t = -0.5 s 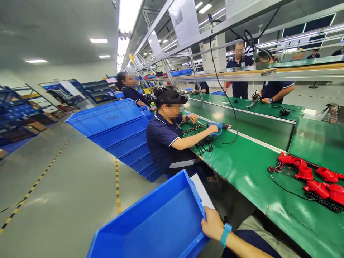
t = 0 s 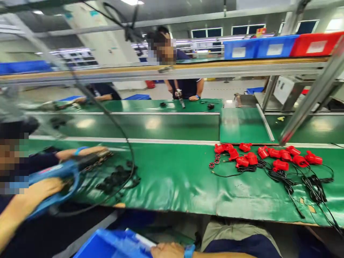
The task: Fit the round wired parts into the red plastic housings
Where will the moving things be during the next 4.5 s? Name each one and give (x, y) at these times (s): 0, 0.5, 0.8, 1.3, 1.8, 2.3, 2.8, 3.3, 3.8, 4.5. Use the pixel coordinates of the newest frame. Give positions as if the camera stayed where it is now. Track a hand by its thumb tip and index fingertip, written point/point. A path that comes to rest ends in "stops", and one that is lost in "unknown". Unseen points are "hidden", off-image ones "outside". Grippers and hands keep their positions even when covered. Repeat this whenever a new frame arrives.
large blue plastic bin: (116, 247) hidden hidden hidden (152, 211) stops
red plastic housing: (242, 163) (239, 161) (238, 160) (200, 192) (220, 196) (230, 198) (231, 196) (234, 200) (237, 202) (236, 198)
round part with black cable: (212, 166) (212, 166) (212, 166) (211, 164) (225, 192) (232, 197) (233, 196) (235, 199) (239, 201) (237, 198)
right hand: outside/(154, 247) (243, 163)/(240, 154) (242, 164)/(240, 160) (209, 167)/(211, 162) (225, 196)/(222, 187) (235, 201)/(231, 191) (233, 201)/(230, 194) (239, 199)/(235, 195) (244, 196)/(242, 196) (234, 200)/(234, 193)

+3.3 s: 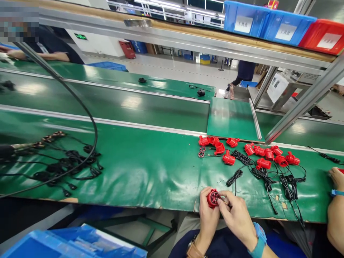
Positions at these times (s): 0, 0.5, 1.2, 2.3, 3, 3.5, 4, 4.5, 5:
red plastic housing: (213, 199) (217, 201) (216, 197) (215, 193) (220, 190) (220, 190) (221, 189) (219, 190) (219, 196)
round part with black cable: (214, 198) (218, 201) (217, 197) (215, 193) (221, 190) (221, 189) (221, 189) (220, 190) (220, 195)
left hand: (217, 200)/(212, 190) (221, 202)/(215, 193) (214, 196)/(213, 189) (214, 197)/(219, 183) (223, 192)/(225, 185) (221, 187)/(224, 188) (221, 187)/(224, 187) (222, 190)/(224, 188) (223, 200)/(224, 191)
right hand: (219, 200)/(215, 195) (224, 199)/(222, 197) (214, 200)/(215, 192) (227, 197)/(218, 197) (226, 187)/(221, 185) (227, 186)/(226, 187) (225, 186)/(225, 192) (226, 188)/(222, 189) (222, 198)/(224, 200)

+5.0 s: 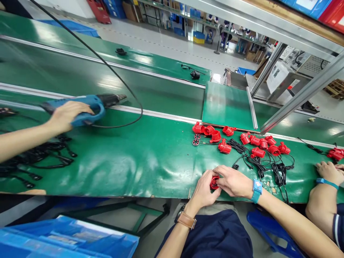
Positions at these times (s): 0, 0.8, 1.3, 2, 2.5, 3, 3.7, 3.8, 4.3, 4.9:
red plastic housing: (214, 183) (212, 179) (293, 132) (267, 143) hidden hidden hidden hidden hidden hidden
red plastic housing: (216, 136) (216, 136) (216, 136) (215, 137) (188, 139) (195, 156) (202, 177) (202, 177) (206, 178) (213, 177)
red plastic housing: (225, 148) (225, 148) (225, 148) (225, 148) (220, 150) (219, 137) stops
round part with black cable: (214, 183) (212, 179) (293, 132) hidden hidden hidden hidden hidden hidden hidden
round part with black cable: (196, 142) (196, 142) (196, 142) hidden hidden (194, 143) (203, 175) (203, 175) (207, 175) (214, 176)
left hand: (218, 187)/(219, 179) (214, 186)/(212, 169) (261, 179)/(254, 166) (212, 138)/(220, 132) (190, 139)/(186, 134) unknown
right hand: (217, 186)/(219, 187) (212, 186)/(213, 178) (301, 134)/(293, 131) (273, 132)/(273, 129) (219, 152)/(219, 144) (191, 145)/(197, 144) (199, 180)/(203, 173) (199, 181)/(203, 173) (210, 180)/(207, 176) (212, 179)/(211, 175)

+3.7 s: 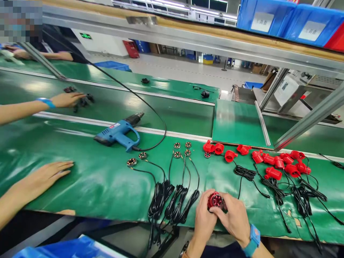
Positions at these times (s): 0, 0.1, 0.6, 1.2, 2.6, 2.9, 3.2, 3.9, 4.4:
red plastic housing: (215, 201) (214, 201) (219, 202) (226, 201) (231, 196) (231, 197) (229, 197) (229, 198) (232, 193)
round part with black cable: (216, 201) (216, 201) (220, 201) (228, 201) (232, 195) (232, 195) (231, 195) (229, 196) (232, 192)
left hand: (213, 204)/(214, 193) (215, 203)/(214, 193) (221, 203)/(221, 196) (224, 208)/(223, 192) (232, 203)/(235, 192) (232, 205)/(236, 194) (231, 204)/(235, 194) (231, 205)/(235, 193) (234, 194)/(236, 193)
right hand: (212, 207)/(216, 198) (213, 208)/(216, 197) (223, 207)/(220, 201) (225, 205)/(224, 201) (238, 198)/(231, 202) (239, 198)/(233, 204) (237, 198)/(234, 203) (233, 199)/(231, 200) (237, 190)/(233, 186)

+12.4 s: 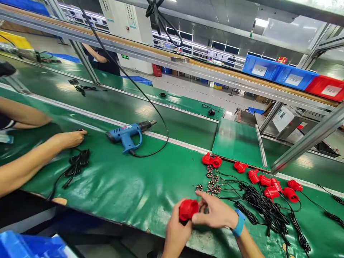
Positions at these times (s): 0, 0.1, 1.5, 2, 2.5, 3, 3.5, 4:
red plastic housing: (189, 210) (179, 214) (219, 240) (217, 237) (216, 233) (216, 245) (221, 242) (222, 242)
round part with black cable: (199, 188) (201, 189) (221, 241) (218, 239) (216, 235) (217, 244) (222, 241) (223, 240)
left hand: (194, 212)/(187, 200) (185, 215)/(178, 205) (222, 247)/(225, 233) (219, 247)/(222, 229) (212, 241)/(215, 220) (212, 257)/(226, 234) (225, 243)/(229, 234) (223, 234)/(226, 240)
right hand: (193, 217)/(194, 192) (197, 195)/(200, 185) (223, 255)/(219, 240) (217, 248)/(215, 234) (216, 240)/(213, 227) (223, 253)/(221, 254) (228, 238)/(221, 235) (231, 235)/(231, 245)

